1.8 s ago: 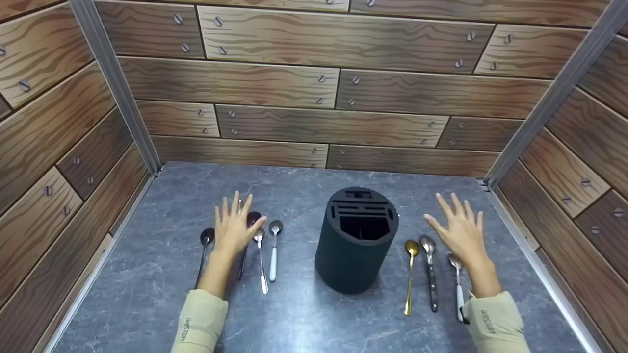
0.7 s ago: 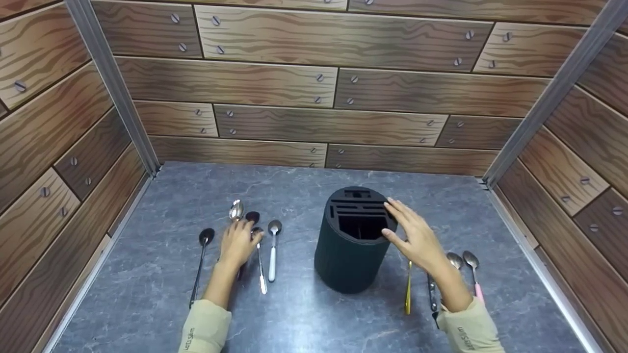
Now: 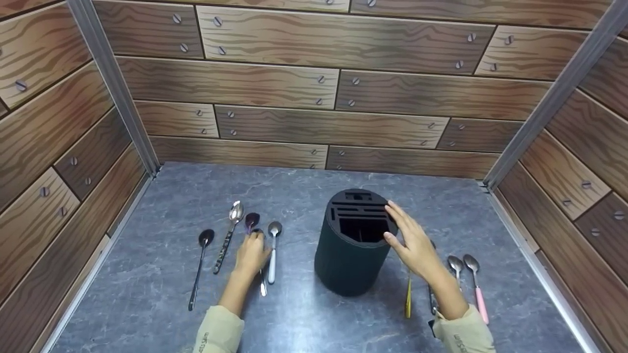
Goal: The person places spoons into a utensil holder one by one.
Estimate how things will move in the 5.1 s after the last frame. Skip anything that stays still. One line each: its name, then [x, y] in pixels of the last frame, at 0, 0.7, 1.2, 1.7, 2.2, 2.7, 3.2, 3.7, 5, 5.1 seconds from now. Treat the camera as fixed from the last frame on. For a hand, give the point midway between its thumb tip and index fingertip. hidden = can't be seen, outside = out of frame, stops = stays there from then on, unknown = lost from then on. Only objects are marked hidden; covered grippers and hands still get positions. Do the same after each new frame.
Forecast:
spoon with pale blue-white handle: [273, 252] [273, 252] [275, 252] [276, 252] [279, 249] [285, 243] [288, 240] [290, 237] [298, 220] [299, 218]
left hand: [278, 245] [287, 258] [285, 260] [285, 262] [288, 259] [295, 255] [298, 252] [300, 249] [310, 231] [310, 230]

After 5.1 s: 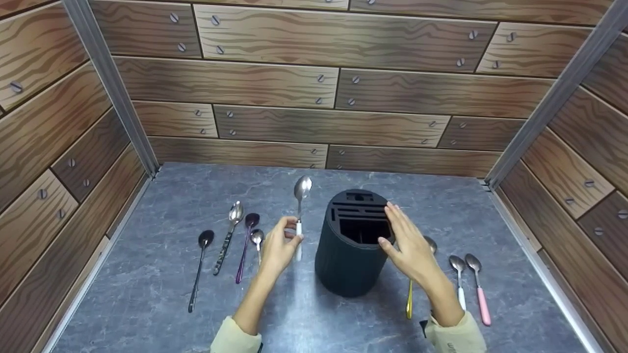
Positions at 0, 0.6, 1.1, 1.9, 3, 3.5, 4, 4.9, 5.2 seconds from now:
spoon with pale blue-white handle: [299, 219] [304, 213] [308, 209] [322, 198] [344, 203] [343, 213] [339, 221] [348, 237] [348, 237]
left hand: [310, 231] [316, 227] [320, 223] [333, 212] [354, 217] [352, 224] [346, 231] [321, 230] [307, 228]

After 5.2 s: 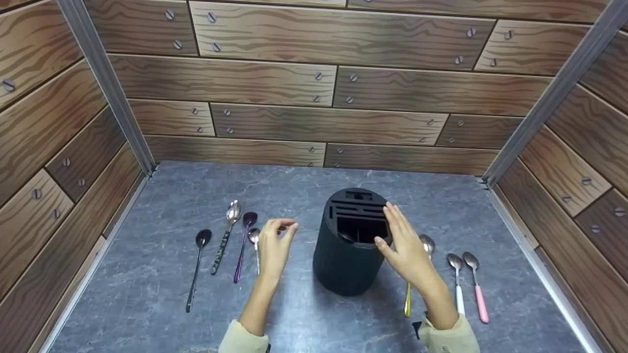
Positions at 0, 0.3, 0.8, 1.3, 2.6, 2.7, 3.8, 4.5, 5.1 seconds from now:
small all-silver spoon: [257, 261] [257, 261] [257, 261] [257, 261] [259, 258] [259, 257] [268, 247] [274, 242] [280, 235]
left hand: [305, 227] [292, 229] [279, 241] [268, 248] [269, 248] [270, 247] [281, 236] [288, 232] [293, 228]

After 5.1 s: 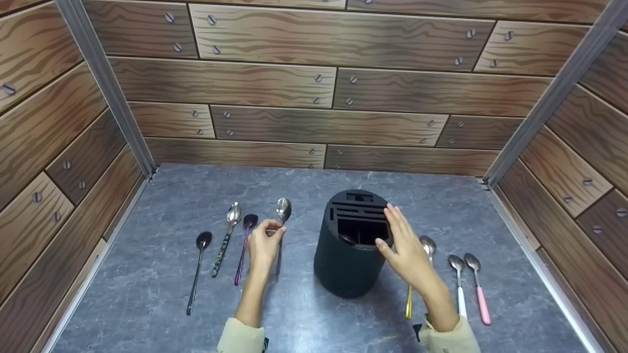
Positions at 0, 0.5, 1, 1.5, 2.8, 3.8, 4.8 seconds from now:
small all-silver spoon: [281, 238] [284, 234] [287, 229] [291, 223] [303, 212] [318, 206] [340, 227]
left hand: [293, 230] [297, 227] [299, 222] [301, 218] [311, 210] [323, 203] [343, 228]

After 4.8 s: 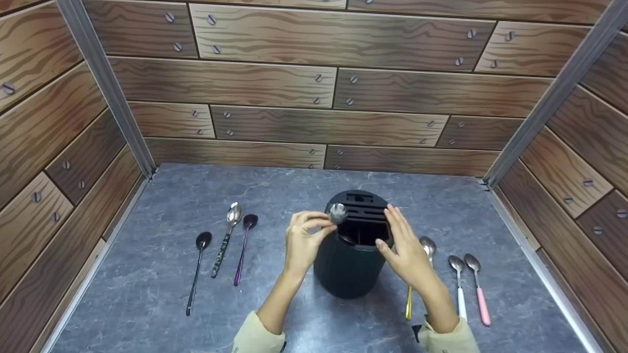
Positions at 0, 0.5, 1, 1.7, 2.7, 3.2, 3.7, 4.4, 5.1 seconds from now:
small all-silver spoon: [341, 227] [364, 229] stops
purple metallic spoon: [243, 249] [243, 249] [243, 249] [243, 249] [248, 247] [261, 252] [266, 250] [280, 240] [288, 229]
left hand: [343, 228] [321, 228] [288, 229] [263, 245] [256, 253] [272, 253] [280, 251] [290, 243] [297, 234]

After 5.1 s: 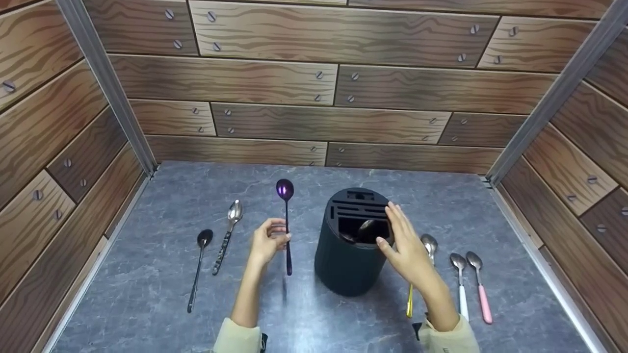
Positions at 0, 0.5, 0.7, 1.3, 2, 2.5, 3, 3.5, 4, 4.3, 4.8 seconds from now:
purple metallic spoon: [286, 227] [290, 223] [292, 221] [298, 218] [305, 207] [310, 197] [319, 189] [331, 189] [341, 206] [340, 216] [369, 214]
left hand: [298, 232] [301, 229] [303, 226] [310, 224] [317, 216] [321, 206] [331, 199] [342, 197] [350, 212] [349, 218] [341, 223]

